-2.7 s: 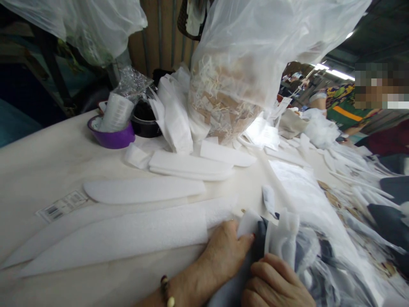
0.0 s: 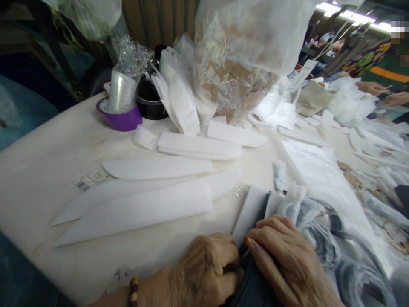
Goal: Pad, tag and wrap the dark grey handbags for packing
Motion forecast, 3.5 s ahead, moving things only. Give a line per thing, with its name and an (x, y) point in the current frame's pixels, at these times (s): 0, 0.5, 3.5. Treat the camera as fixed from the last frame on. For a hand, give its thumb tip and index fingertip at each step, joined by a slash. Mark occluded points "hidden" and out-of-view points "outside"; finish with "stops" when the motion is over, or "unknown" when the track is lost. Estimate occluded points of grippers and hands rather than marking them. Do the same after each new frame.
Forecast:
dark grey handbag: (294, 277) (276, 280) (379, 144)
white foam strip: (246, 222) (255, 206) hidden
left hand: (240, 272)/(238, 289) (242, 254)/(233, 242) outside
right hand: (252, 240)/(248, 256) (235, 225)/(241, 236) outside

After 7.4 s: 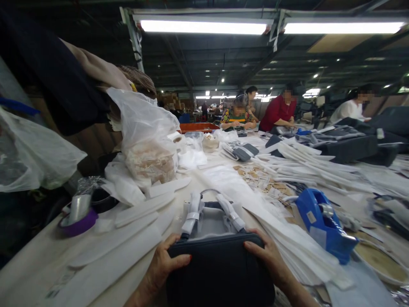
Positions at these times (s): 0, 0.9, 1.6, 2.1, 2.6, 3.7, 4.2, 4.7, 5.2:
dark grey handbag: (217, 260) (217, 245) (215, 247) (217, 256) (217, 258) (216, 251) (214, 252) (213, 247) (213, 250)
left hand: (188, 258)/(188, 247) (191, 249)/(194, 224) (189, 244)/(202, 232) (195, 237)/(186, 231) (195, 235)/(189, 227) (217, 207)/(212, 206) (222, 203)/(220, 205) stops
right hand: (245, 242)/(243, 237) (240, 235)/(239, 223) (232, 230)/(232, 227) (234, 233)/(242, 235) (239, 235)/(246, 237) (224, 242)/(219, 232) (224, 242)/(219, 232) (222, 236)/(217, 228) (222, 218)/(222, 223)

